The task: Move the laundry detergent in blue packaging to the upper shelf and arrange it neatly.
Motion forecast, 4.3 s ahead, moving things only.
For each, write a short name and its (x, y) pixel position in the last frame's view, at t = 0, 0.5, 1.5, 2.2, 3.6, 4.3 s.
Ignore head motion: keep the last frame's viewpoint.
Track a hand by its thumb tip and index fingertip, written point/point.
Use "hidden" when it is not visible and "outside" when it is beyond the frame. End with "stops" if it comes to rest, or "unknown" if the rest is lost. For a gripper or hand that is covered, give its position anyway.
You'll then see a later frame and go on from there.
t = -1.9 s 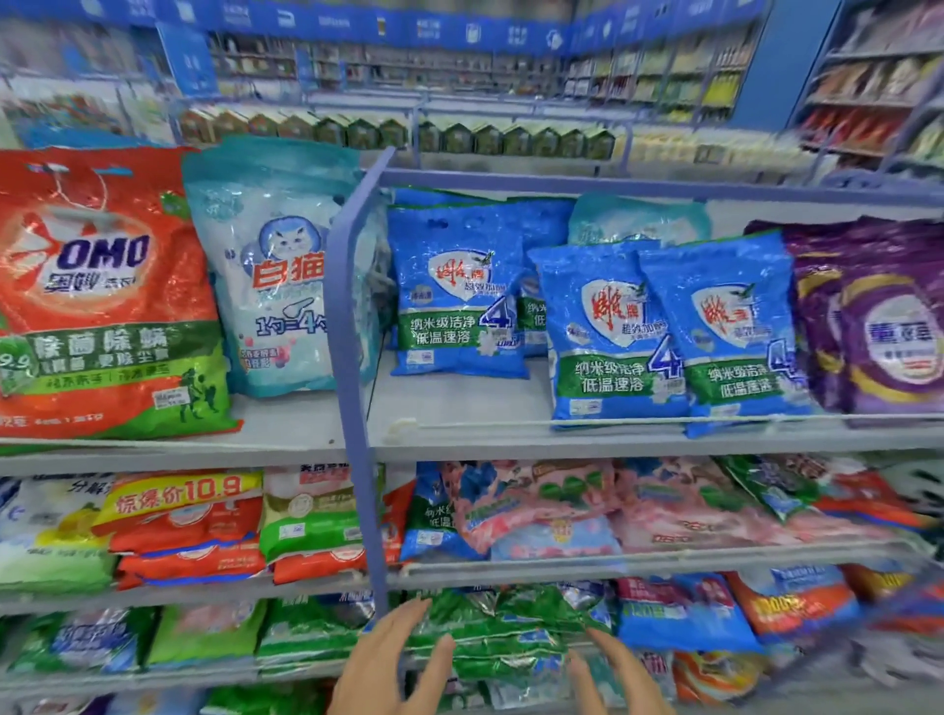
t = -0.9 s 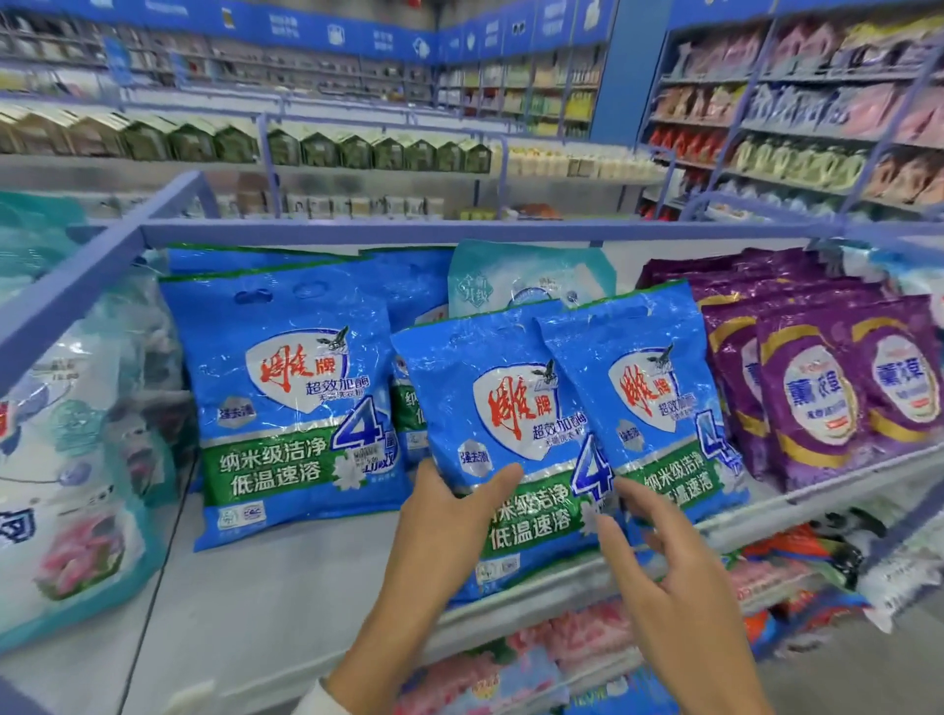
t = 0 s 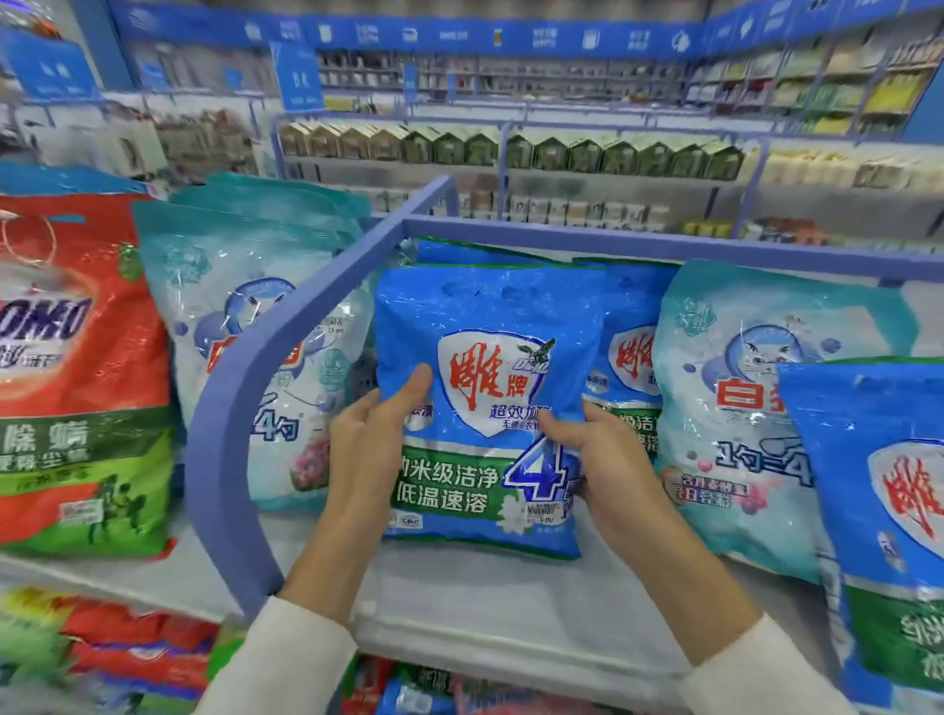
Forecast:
blue Diao detergent bag: (484, 405) (483, 413) (470, 393) (462, 392) (548, 301) (548, 301)
blue Diao detergent bag: (882, 523) (882, 523) (882, 523) (882, 523) (928, 488) (471, 429)
left hand: (429, 367)/(435, 383) (414, 313)/(411, 310) (442, 531)/(413, 436) (450, 526)/(400, 441) outside/(832, 529) (370, 414)/(399, 439)
right hand: (534, 419)/(533, 402) (563, 321)/(545, 355) (501, 526)/(528, 460) (515, 531)/(539, 470) outside (536, 475)/(540, 470)

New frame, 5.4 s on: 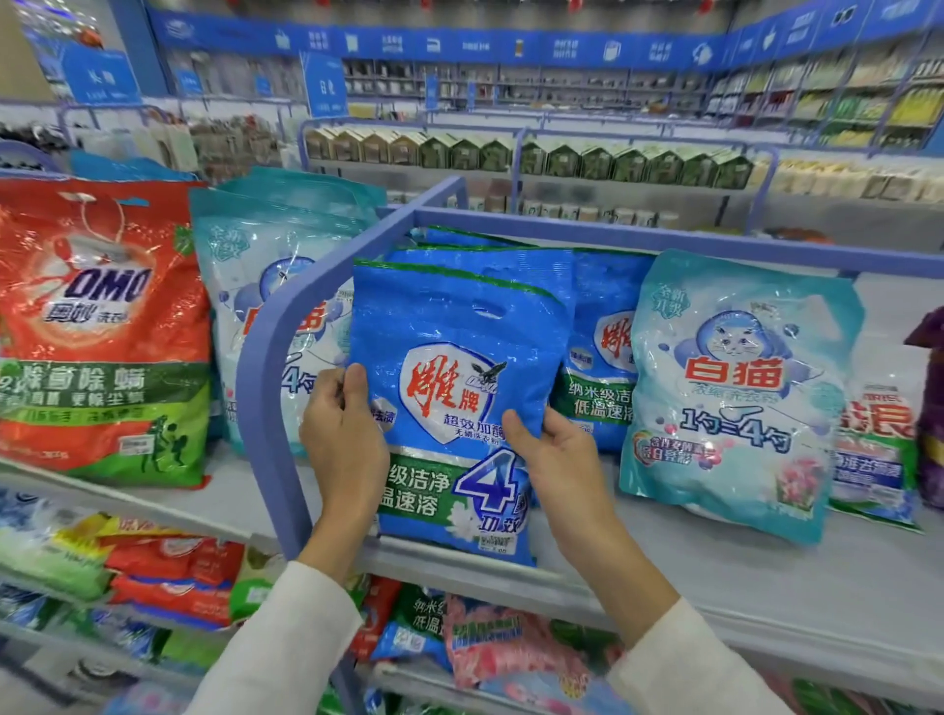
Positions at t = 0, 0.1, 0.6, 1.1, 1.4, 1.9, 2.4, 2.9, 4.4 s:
teal White Cat detergent bag: (735, 391) (735, 391) (735, 391) (735, 391) (745, 392) (783, 403) (882, 468) (667, 550) (151, 313)
left hand: (352, 362)/(370, 391) (351, 364)/(369, 393) (352, 351)/(359, 360) (608, 424)/(603, 380) (726, 414)/(654, 410) (772, 442)/(712, 422) (874, 600)/(823, 529) (623, 669)/(560, 599) (100, 364)/(139, 343)
right hand: (510, 412)/(497, 407) (512, 406)/(502, 410) (545, 373)/(525, 396) (805, 431)/(831, 415) (764, 444)/(792, 433) (814, 497)/(822, 443) (941, 572)/(845, 502) (710, 636)/(634, 562) (199, 368)/(215, 353)

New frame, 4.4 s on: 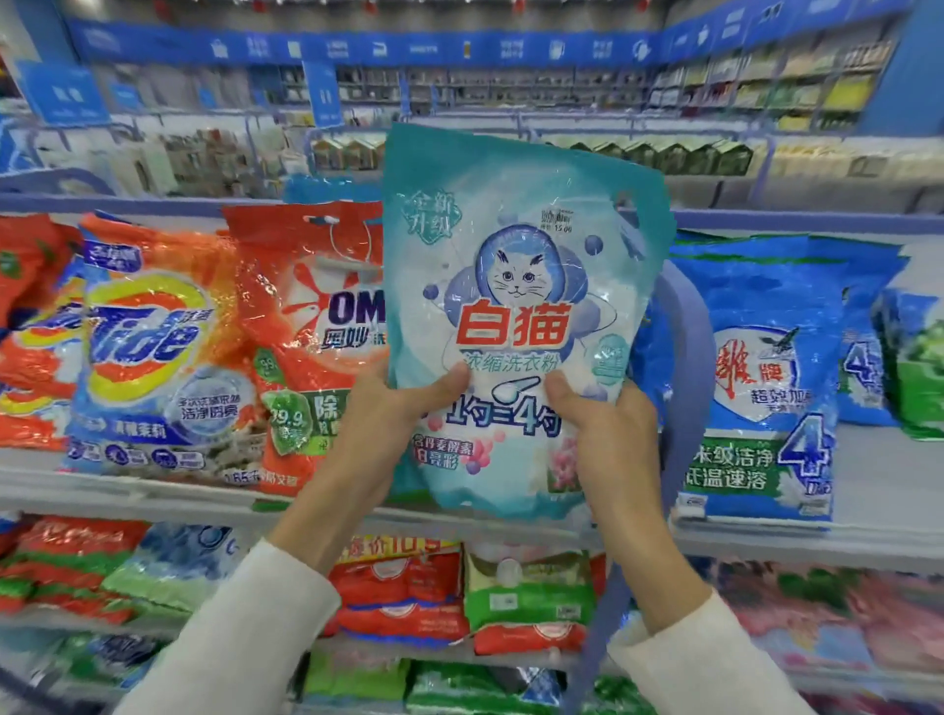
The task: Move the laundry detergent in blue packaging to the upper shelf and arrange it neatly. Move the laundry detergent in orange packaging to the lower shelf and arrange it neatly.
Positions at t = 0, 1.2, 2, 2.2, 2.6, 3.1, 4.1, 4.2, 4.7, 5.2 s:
teal White Cat detergent bag: (513, 327) (531, 360) (523, 353) (527, 356) (533, 363) (466, 370) stops
orange and green OMO detergent bag: (317, 346) (317, 346) (317, 346) (317, 346) (317, 346) (368, 351) (288, 264) (271, 310) (243, 391) (217, 422)
left hand: (470, 381)/(456, 360) (547, 465)/(462, 360) (528, 453)/(465, 367) (533, 448)/(473, 362) (490, 481)/(460, 420) (332, 416)/(279, 395) (211, 315)/(182, 277) (162, 340)/(161, 301) (113, 391)/(119, 376) (48, 442)/(72, 441)
right hand: (550, 376)/(555, 361) (637, 363)/(617, 383) (539, 432)/(581, 391) (544, 430)/(581, 391) (551, 486)/(564, 432) (437, 490)/(440, 426) (428, 435)/(429, 412) (421, 387)/(407, 392) (232, 417)/(273, 377) (204, 415)/(185, 418)

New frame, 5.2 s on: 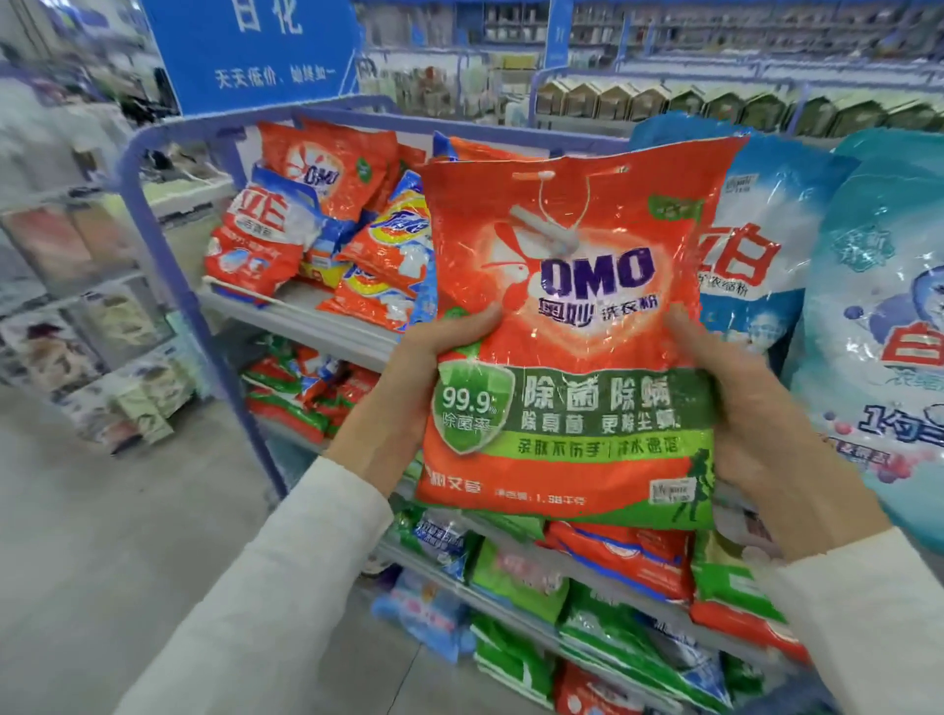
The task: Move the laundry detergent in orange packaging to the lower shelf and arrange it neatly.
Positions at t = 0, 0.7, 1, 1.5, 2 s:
orange and green OMO detergent bag: (572, 339) (505, 435) (364, 452) (169, 501) (197, 492)
left hand: (504, 324)/(529, 327) (395, 370)/(429, 401) (248, 396)/(303, 417) (42, 439)/(121, 462) (145, 461)/(182, 472)
right hand: (652, 330)/(628, 329) (563, 383)/(536, 398) (420, 406)/(400, 417) (205, 455)/(191, 473) (250, 456)/(252, 468)

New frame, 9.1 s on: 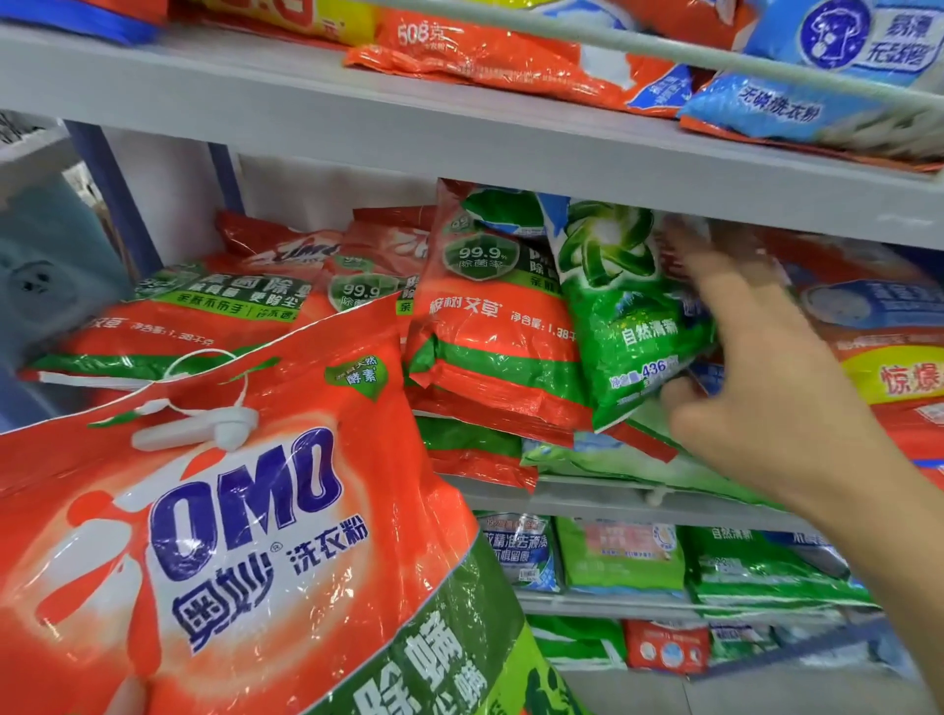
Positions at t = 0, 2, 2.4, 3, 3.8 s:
orange and green OMO detergent bag: hidden (150, 572) (141, 523) (225, 350) (235, 288)

